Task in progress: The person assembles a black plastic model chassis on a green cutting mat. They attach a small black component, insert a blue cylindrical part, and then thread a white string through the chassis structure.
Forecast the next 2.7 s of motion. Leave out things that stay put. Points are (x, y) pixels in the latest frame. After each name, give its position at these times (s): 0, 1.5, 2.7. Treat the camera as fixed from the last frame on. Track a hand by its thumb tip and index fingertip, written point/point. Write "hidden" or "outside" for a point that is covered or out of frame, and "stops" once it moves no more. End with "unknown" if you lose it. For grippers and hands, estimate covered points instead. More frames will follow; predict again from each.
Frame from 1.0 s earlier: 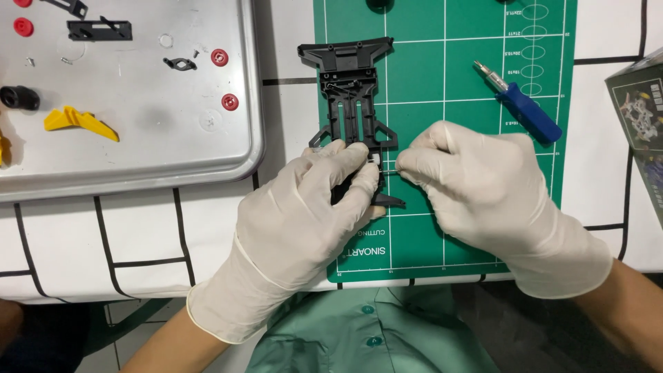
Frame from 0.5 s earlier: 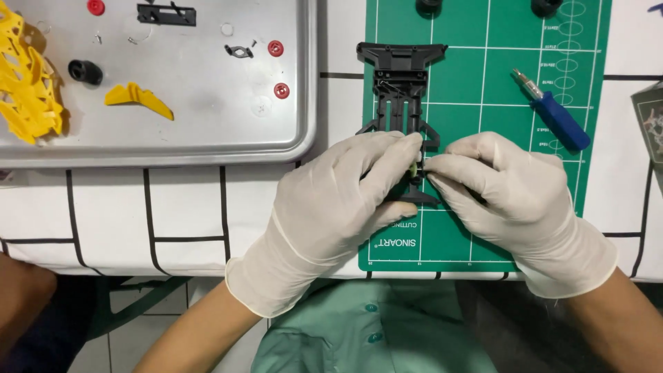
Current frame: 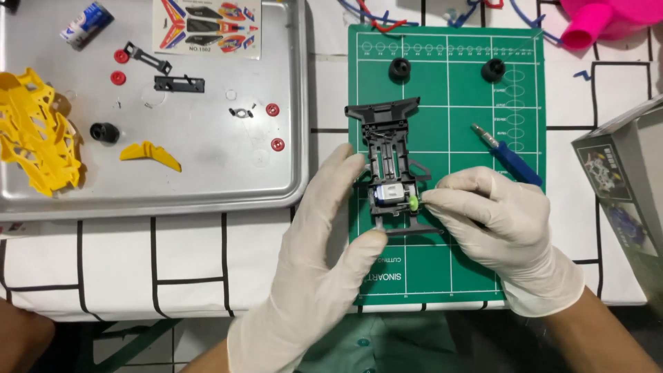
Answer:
black plastic model car chassis: (391, 168) (450, 97) (457, 107)
thin metal axle rod: (421, 202) (475, 169) hidden
small black wheel: (493, 70) (509, 172) (492, 182)
left hand: (377, 236)/(356, 163) (439, 137)/(439, 101) (437, 155)/(443, 115)
right hand: (425, 199)/(427, 193) (497, 185)/(512, 155) (491, 192)/(504, 162)

